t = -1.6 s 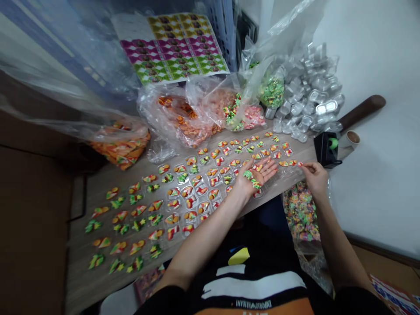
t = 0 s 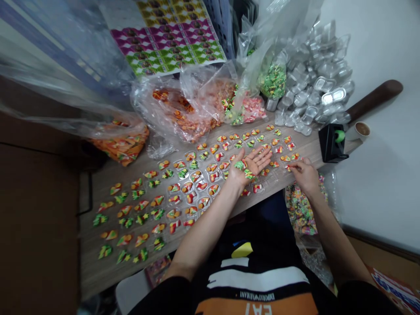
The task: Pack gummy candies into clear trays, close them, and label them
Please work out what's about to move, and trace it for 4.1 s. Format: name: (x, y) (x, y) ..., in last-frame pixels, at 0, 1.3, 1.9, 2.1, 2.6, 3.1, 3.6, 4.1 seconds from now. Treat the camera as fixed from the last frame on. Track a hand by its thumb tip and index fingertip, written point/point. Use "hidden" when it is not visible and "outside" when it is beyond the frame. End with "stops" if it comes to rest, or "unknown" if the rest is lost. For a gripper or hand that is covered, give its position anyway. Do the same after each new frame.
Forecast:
handful of gummy candies: (245, 169) hidden (238, 171) (243, 172) (246, 167) (215, 164) (243, 176) (253, 163)
green gummy candy: hidden hidden hidden hidden (261, 171) (270, 181) (266, 180) (266, 180)
right hand: (291, 166)/(289, 167) (258, 167)/(262, 166) (280, 170)/(283, 171) (281, 169)/(280, 170) (258, 177)/(261, 174) (271, 183)/(268, 178) (266, 181)/(263, 181) (265, 161)/(265, 159)

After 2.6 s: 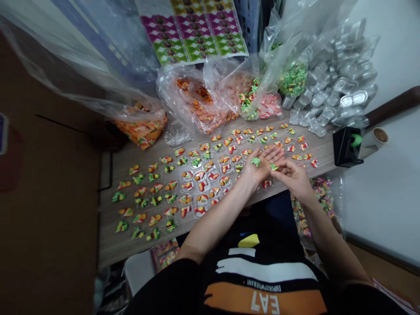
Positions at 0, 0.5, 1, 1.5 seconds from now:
handful of gummy candies: (257, 162) (227, 156) (254, 171) (266, 159)
green gummy candy: (274, 167) (279, 178) stops
left hand: (261, 147)/(273, 143) (234, 141)/(239, 133) (263, 156)/(266, 154) (269, 150)/(270, 149)
right hand: (271, 172)/(273, 170) (280, 180)/(277, 175) (277, 178)/(274, 177) (279, 157)/(278, 155)

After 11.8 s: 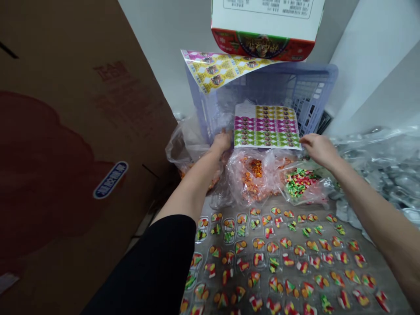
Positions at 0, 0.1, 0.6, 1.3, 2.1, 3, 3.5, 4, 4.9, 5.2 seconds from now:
bunch of clear plastic lids: hidden hidden (223, 125) (266, 212) (272, 249) (261, 254) (257, 254) (256, 254) (311, 255) (326, 261)
clear tray of orange and green gummies: (336, 224) (336, 224) (336, 224) (336, 224) hidden (332, 219) (330, 219) (331, 218) (341, 225) (345, 228)
left hand: (230, 142)/(232, 133) (229, 141)/(234, 134) (224, 135)/(229, 133) (268, 208)/(269, 192) (275, 249)/(274, 231) (263, 253)/(261, 232) (260, 249)/(259, 232) (256, 251)/(255, 232) (318, 253)/(315, 240) (332, 257)/(328, 240)
right hand: (306, 147)/(300, 147) (304, 148)/(298, 149) (304, 147)/(303, 150) (374, 240)/(375, 240) (343, 220)/(338, 221) (341, 223)/(331, 214) (338, 224)/(328, 215) (328, 221)/(323, 215) (339, 225)/(333, 225) (334, 250)/(331, 245)

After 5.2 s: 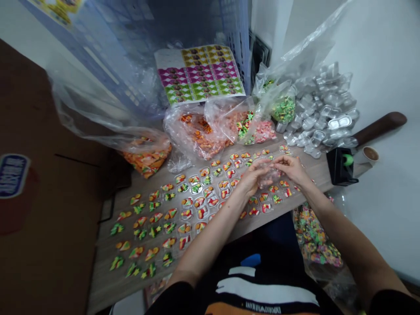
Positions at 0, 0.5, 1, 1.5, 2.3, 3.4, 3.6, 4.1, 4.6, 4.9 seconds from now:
bunch of clear plastic lids: (268, 175) (268, 170) (260, 174) (258, 176) (253, 176) (247, 176) (248, 176) (247, 175) (241, 177) (246, 178)
left hand: (270, 170)/(269, 161) (269, 162)/(267, 157) (264, 163)/(264, 162) (262, 167)/(262, 165) (257, 166)/(256, 164) (253, 165)/(251, 164) (252, 165)/(250, 164) (251, 166)/(250, 163) (247, 167)/(247, 164) (250, 168)/(249, 166)
right hand: (272, 166)/(273, 164) (278, 157)/(280, 157) (309, 162)/(305, 165) (301, 172)/(299, 171) (299, 170)/(291, 166) (299, 167)/(291, 157) (301, 162)/(296, 156) (298, 165)/(292, 157) (300, 161)/(301, 156) (297, 159)/(300, 158)

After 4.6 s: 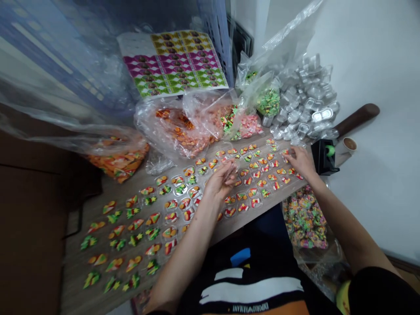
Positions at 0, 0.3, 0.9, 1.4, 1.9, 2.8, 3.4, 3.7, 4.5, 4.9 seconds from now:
bunch of clear plastic lids: (228, 174) (233, 175) (236, 177) (252, 179) (269, 182) (266, 186) (259, 187) (255, 187) (251, 185) (252, 184)
clear tray of orange and red gummies: (286, 156) (288, 152) (288, 152) (274, 143) stops
left hand: (233, 163)/(233, 160) (237, 164)/(235, 162) (238, 167)/(237, 164) (257, 169)/(256, 169) (276, 174)/(276, 173) (273, 176)/(272, 175) (266, 177)/(265, 176) (263, 177)/(262, 174) (257, 176)/(256, 174) (259, 175)/(259, 173)
right hand: (287, 154)/(289, 149) (284, 152)/(287, 151) (283, 145)/(287, 147) (276, 141)/(275, 144) (307, 161)/(307, 161) (299, 181)/(296, 176) (296, 184)/(292, 172) (294, 187)/(292, 172) (290, 167)/(287, 155) (289, 167)/(287, 155)

